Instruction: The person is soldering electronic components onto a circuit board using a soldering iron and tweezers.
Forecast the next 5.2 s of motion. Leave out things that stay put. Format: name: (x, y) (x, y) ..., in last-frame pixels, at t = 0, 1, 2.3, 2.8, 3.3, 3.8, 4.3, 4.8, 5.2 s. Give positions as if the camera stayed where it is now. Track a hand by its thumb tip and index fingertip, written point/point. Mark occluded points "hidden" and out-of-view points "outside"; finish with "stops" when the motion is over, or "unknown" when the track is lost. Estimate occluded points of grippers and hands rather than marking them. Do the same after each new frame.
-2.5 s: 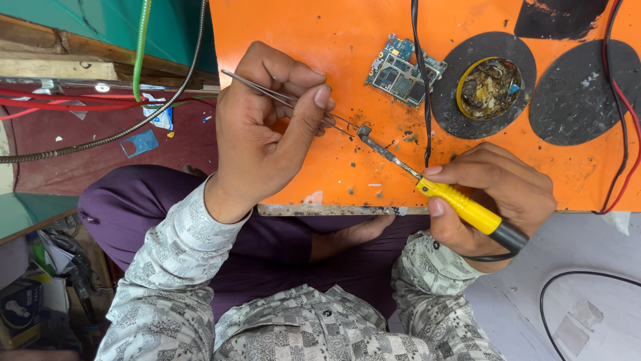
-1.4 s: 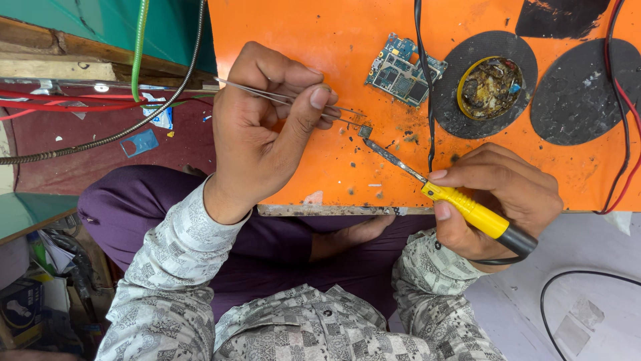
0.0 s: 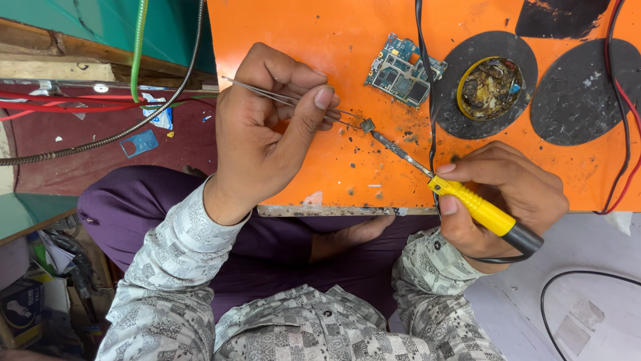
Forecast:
metal tweezers: (290, 100) (289, 103) (298, 115) (297, 111) stops
left hand: (325, 94)/(308, 90) (323, 95)/(308, 92) (335, 110)/(318, 109) (334, 106)/(320, 102) (335, 105)/(322, 100) (333, 104)/(318, 103) stops

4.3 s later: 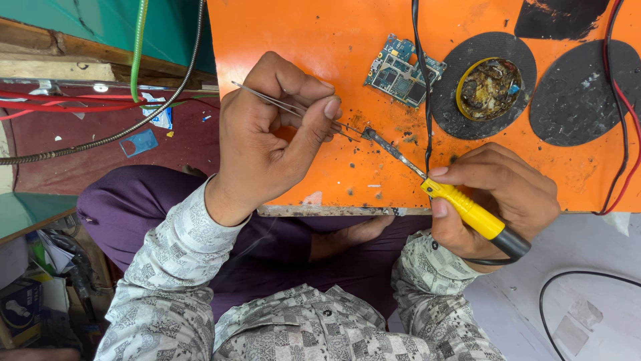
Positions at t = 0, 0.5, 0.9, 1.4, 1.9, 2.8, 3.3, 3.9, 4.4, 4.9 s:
left hand: (333, 103)/(315, 101) (331, 103)/(314, 103) (332, 104)/(315, 103) (332, 104)/(314, 102) (331, 106)/(313, 104) (327, 101)/(310, 101) (325, 94)/(313, 90) stops

